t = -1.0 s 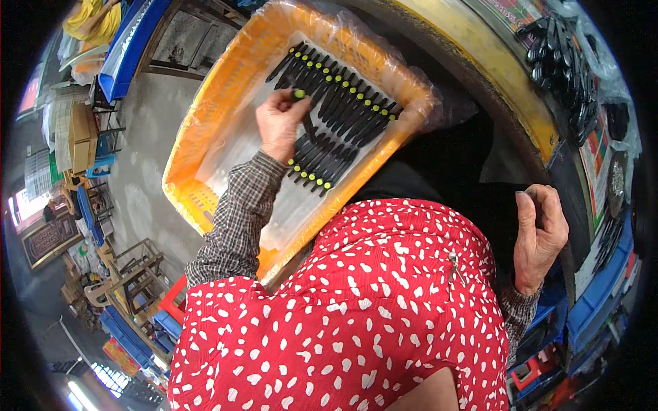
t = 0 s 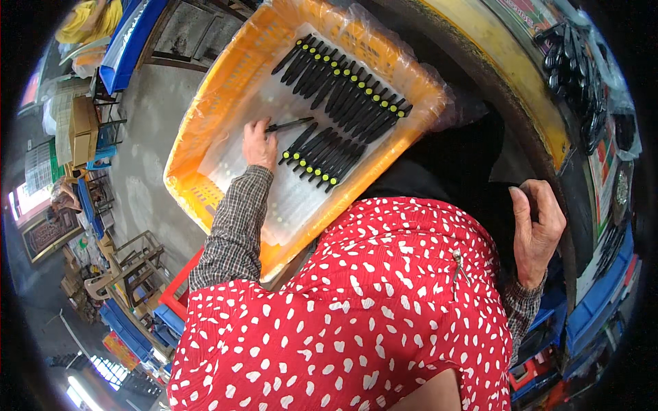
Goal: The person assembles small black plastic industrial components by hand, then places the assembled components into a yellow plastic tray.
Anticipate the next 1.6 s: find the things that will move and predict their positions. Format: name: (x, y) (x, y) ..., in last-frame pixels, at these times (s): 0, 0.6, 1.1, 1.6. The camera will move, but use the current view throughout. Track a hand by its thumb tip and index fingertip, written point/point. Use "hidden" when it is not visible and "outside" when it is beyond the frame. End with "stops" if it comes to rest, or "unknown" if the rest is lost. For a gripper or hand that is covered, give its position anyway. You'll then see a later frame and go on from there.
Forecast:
left hand: (272, 136)/(266, 123) (287, 145)/(285, 137) (286, 153)/(280, 140) (290, 148)/(282, 136)

